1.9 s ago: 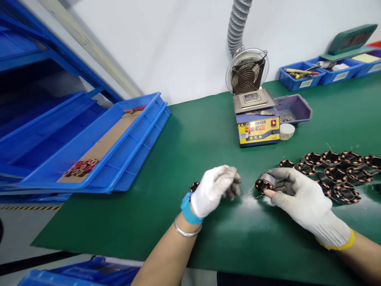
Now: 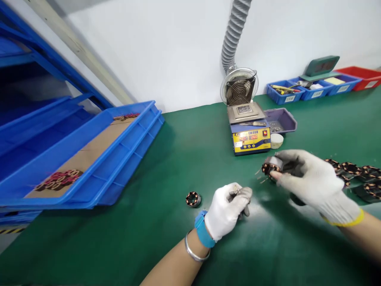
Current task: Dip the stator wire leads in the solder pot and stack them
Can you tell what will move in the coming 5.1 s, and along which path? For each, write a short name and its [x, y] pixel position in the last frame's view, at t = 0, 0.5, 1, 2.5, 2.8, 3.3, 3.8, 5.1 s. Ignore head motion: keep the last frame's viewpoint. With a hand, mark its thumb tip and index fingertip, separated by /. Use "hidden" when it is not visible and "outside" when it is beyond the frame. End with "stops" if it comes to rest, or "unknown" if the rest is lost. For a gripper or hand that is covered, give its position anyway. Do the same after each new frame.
copper-wound stator: [271, 168] [248, 89] [243, 95] [239, 129] [247, 86] [241, 94] [242, 97] [337, 180]
left hand: [251, 192]/[246, 205] [261, 196]/[257, 203] [261, 194]/[258, 199] [247, 182]/[234, 161] [247, 181]/[239, 163] [247, 181]/[240, 163] [247, 181]/[240, 163] [209, 196]/[191, 170]
right hand: [271, 171]/[275, 157] [242, 92]/[256, 84] [240, 96]/[247, 91] [235, 128]/[243, 126] [241, 97]/[249, 96] [237, 99]/[244, 96] [236, 101]/[244, 98] [330, 172]/[315, 164]

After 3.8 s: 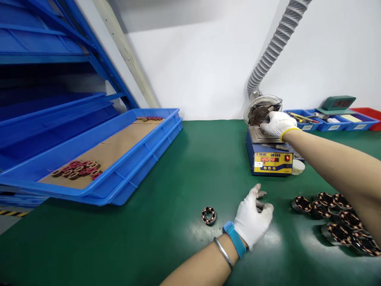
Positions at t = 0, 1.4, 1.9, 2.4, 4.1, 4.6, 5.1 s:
copper-wound stator: [266, 121] [375, 224] hidden hidden hidden hidden hidden
copper-wound stator: [209, 215] [209, 215] [241, 207] [247, 203] [265, 215] [269, 208] [273, 209]
left hand: [269, 206]/[260, 185] [228, 216]/[210, 183] [247, 213]/[242, 189] [264, 215]/[241, 195] [275, 224]/[267, 196] [267, 221]/[269, 225] [264, 204]/[257, 213]
right hand: [261, 124]/[268, 122] [368, 214]/[345, 201] unknown

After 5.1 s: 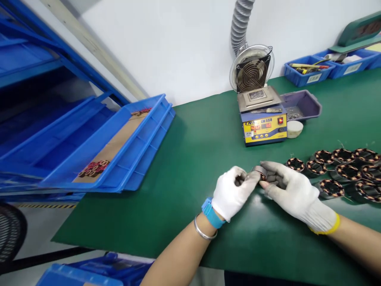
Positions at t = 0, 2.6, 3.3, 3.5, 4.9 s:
copper-wound stator: [261, 175] [234, 141] [247, 95] [255, 71] hidden
left hand: [247, 171]/[243, 180] [229, 156]/[231, 157] [240, 159]/[241, 165] [245, 161]/[245, 166] [246, 162]/[238, 149]
right hand: [260, 182]/[260, 163] [246, 143]/[242, 126] [250, 100]/[252, 83] [252, 82]/[260, 65] unknown

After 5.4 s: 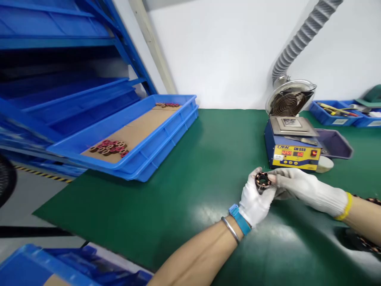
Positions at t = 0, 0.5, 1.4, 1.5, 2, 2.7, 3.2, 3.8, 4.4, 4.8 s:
copper-wound stator: [263, 181] [300, 110] [296, 107] [295, 107] [313, 112] outside outside hidden hidden hidden
flat metal scraper: [304, 140] [304, 140] [304, 140] [304, 140] [304, 140] [304, 140] [306, 140] [310, 115] [306, 120] [296, 124]
left hand: [275, 187]/[261, 168] [283, 193]/[267, 170] [281, 191]/[267, 172] [282, 191]/[267, 171] [280, 191]/[268, 172] [292, 205]/[277, 184] [359, 246]/[320, 186] [362, 245]/[323, 189] [357, 241]/[321, 189] [348, 236]/[319, 190]
right hand: [264, 180]/[261, 183] [293, 114]/[301, 109] [288, 108]/[293, 108] [289, 108]/[294, 109] [306, 108]/[305, 112] outside [311, 155]/[302, 140] [321, 116]/[318, 113] [317, 120]/[315, 118] [309, 124]/[307, 120]

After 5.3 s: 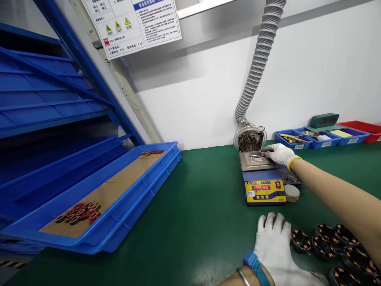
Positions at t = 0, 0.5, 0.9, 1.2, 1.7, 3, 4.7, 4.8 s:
flat metal scraper: [258, 155] [259, 154] [258, 157] [259, 157] [259, 154] [260, 155] [251, 157] [250, 157]
left hand: [327, 283]/[292, 224] [328, 285]/[293, 224] [328, 283]/[294, 224] outside/[294, 225] outside/[294, 226] outside/[294, 226] outside/[295, 232] outside/[294, 232]
right hand: [262, 154]/[265, 153] [266, 154]/[266, 152] [267, 157]/[264, 153] [269, 159]/[266, 154] [266, 156]/[262, 151] [269, 157]/[265, 152] [250, 152]/[254, 149] [249, 153]/[253, 149]

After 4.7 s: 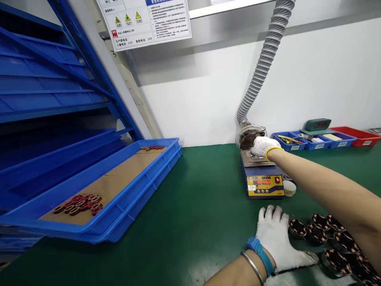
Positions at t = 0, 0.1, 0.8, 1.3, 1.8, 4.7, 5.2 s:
flat metal scraper: [252, 154] [252, 154] [254, 152] [257, 151] [261, 150] [262, 169] [262, 169]
right hand: [253, 149]/[256, 146] [252, 150]/[255, 146] [256, 148]/[258, 146] [258, 147]/[260, 144] [264, 146]/[270, 146] unknown

